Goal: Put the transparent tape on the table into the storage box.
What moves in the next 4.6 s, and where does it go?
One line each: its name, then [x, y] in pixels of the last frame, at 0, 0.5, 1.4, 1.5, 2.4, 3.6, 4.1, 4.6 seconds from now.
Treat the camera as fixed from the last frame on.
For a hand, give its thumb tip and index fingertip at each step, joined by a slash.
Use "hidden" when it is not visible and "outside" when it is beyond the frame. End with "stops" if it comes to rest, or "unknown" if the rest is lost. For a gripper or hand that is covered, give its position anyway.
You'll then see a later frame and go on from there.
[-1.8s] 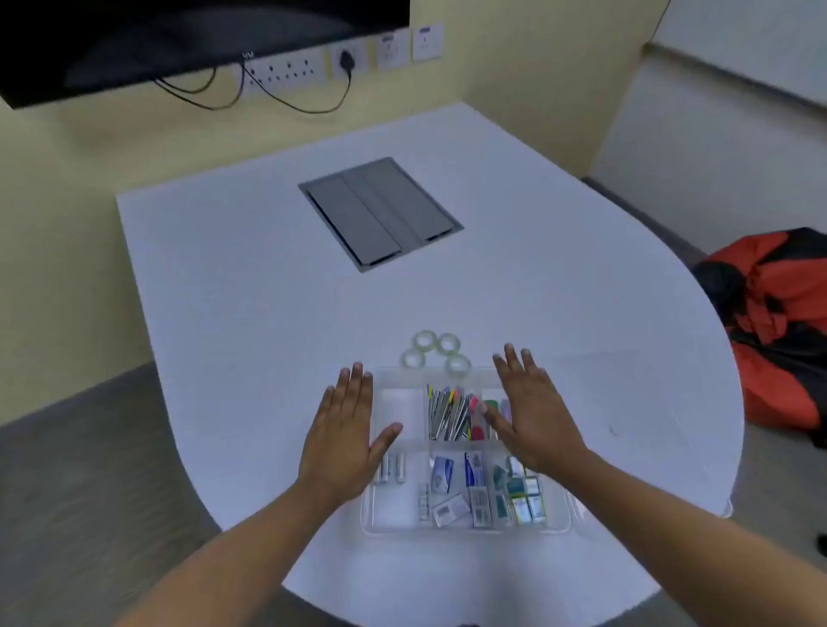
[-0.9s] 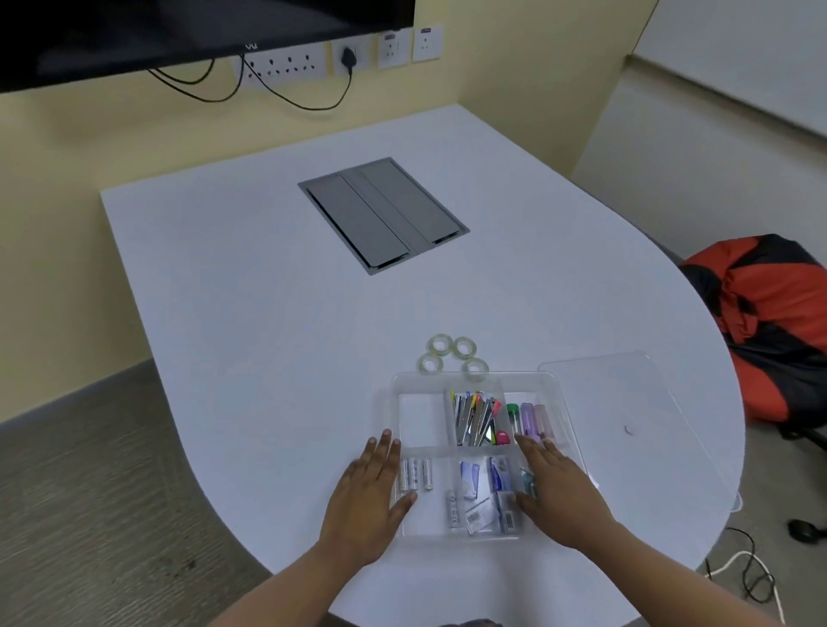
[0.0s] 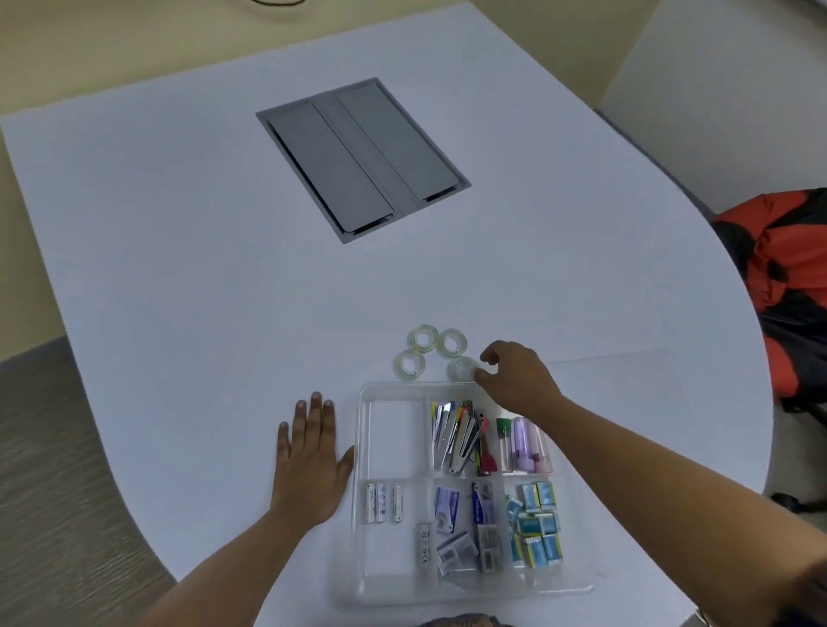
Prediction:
transparent tape roll: [463, 371] [460, 368] [405, 441] [407, 444] [406, 452] stops
transparent tape roll: [408, 365] [408, 365] [408, 365] [408, 365] [408, 365] [404, 350] [396, 404] hidden
left hand: [351, 443]/[324, 405] [350, 441]/[324, 405] [349, 442]/[323, 401] [350, 443]/[322, 400] [368, 367]/[353, 351] [408, 362]/[394, 344] [408, 419]/[396, 381] [370, 451]/[386, 440]
right hand: [473, 370]/[484, 359] [451, 379]/[472, 366] [403, 454]/[401, 416] [408, 456]/[403, 421] [450, 424]/[474, 371] [459, 421]/[473, 373] stops

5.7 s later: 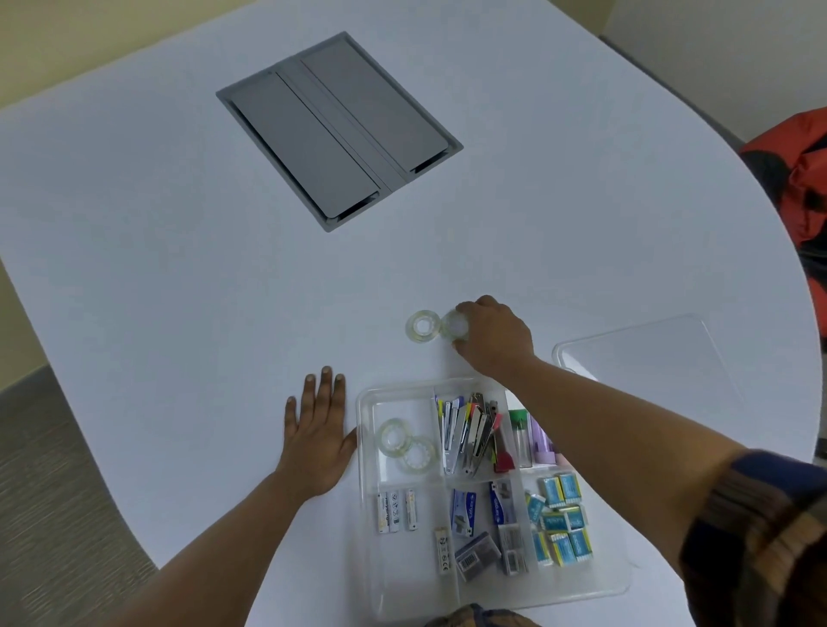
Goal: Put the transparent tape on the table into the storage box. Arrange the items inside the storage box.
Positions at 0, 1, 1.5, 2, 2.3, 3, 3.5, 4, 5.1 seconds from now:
transparent tape roll: [454, 326] [414, 410] stops
transparent tape roll: [423, 326] [423, 326] [422, 324] [394, 377] [398, 442] [394, 468] hidden hidden hidden
left hand: [357, 424]/[332, 377] [361, 425]/[333, 377] [356, 422]/[333, 375] [356, 422]/[334, 376] [364, 425]/[331, 376] [399, 476]/[393, 443] [394, 456]/[390, 447] [388, 433]/[387, 422] [382, 459]/[394, 419]
right hand: [458, 342]/[461, 312] [420, 428]/[418, 412] [424, 343]/[423, 306] [397, 402]/[393, 355] [400, 467]/[390, 419] [489, 498]/[501, 433] [494, 505]/[498, 438] stops

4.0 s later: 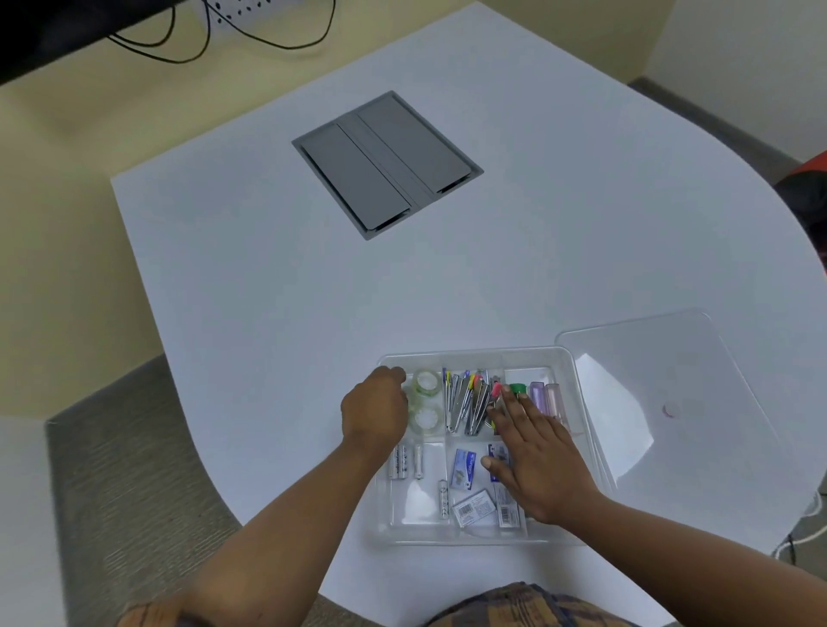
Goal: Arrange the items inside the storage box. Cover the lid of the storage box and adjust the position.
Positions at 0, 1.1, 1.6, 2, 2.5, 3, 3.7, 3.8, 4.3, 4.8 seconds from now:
transparent tape roll: [426, 383] [426, 383] [428, 381] [423, 412] [427, 418] stops
clear plastic lid with red sticker: [671, 410] [671, 410] [671, 410] [671, 410] [671, 410] [671, 410] [671, 410] [671, 410] [674, 403] [630, 297]
left hand: [398, 388]/[399, 381] [394, 412]/[406, 382] [403, 397]/[421, 388] [422, 424]/[426, 409] [407, 411]/[400, 414] [412, 419]/[408, 424] [372, 455]/[347, 421] [377, 464]/[348, 428] [364, 470]/[351, 424] [363, 430]/[341, 397]
right hand: [487, 453]/[495, 401] [487, 453]/[493, 400] [486, 454]/[495, 400] [486, 453]/[492, 401] [486, 454]/[492, 402] [485, 454]/[491, 402] [640, 457]/[636, 448] [630, 484]/[640, 479] [611, 486]/[618, 477] [674, 382]/[668, 363]

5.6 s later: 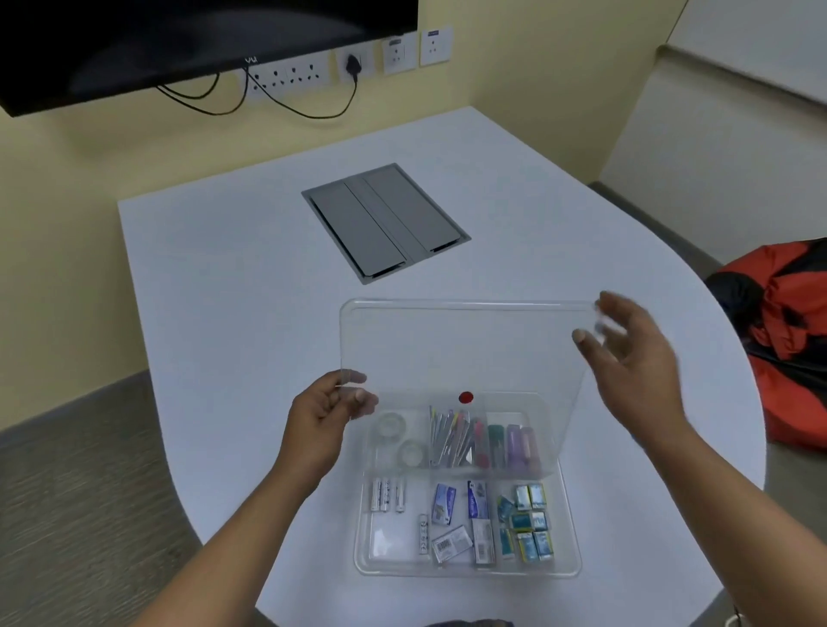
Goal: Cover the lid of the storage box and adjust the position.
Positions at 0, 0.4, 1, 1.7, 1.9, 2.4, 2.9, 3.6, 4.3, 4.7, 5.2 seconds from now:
clear plastic lid with red sticker: [465, 394] [469, 476] [467, 474] [463, 471] [463, 467] [463, 463] [462, 464] [462, 434] stops
clear compartment storage box: [463, 478] [463, 478] [463, 478] [463, 478] [463, 478] [463, 478] [461, 472] [461, 445] stops
left hand: [355, 393]/[364, 381] [379, 458]/[366, 427] [395, 477]/[365, 427] [373, 527]/[377, 410] [374, 519]/[377, 401] [374, 511]/[379, 396] [378, 387]/[364, 417] [400, 417]/[392, 393] [382, 517]/[381, 483] [388, 509]/[357, 445] [398, 479]/[370, 425]
right hand: [579, 334]/[596, 299] [567, 451]/[578, 416] [526, 458]/[549, 412] [540, 521]/[541, 403] [535, 514]/[539, 398] [534, 518]/[544, 403] [542, 397]/[545, 423] [528, 413]/[532, 428] [551, 524]/[548, 513] [539, 503]/[568, 457] [507, 506]/[555, 431]

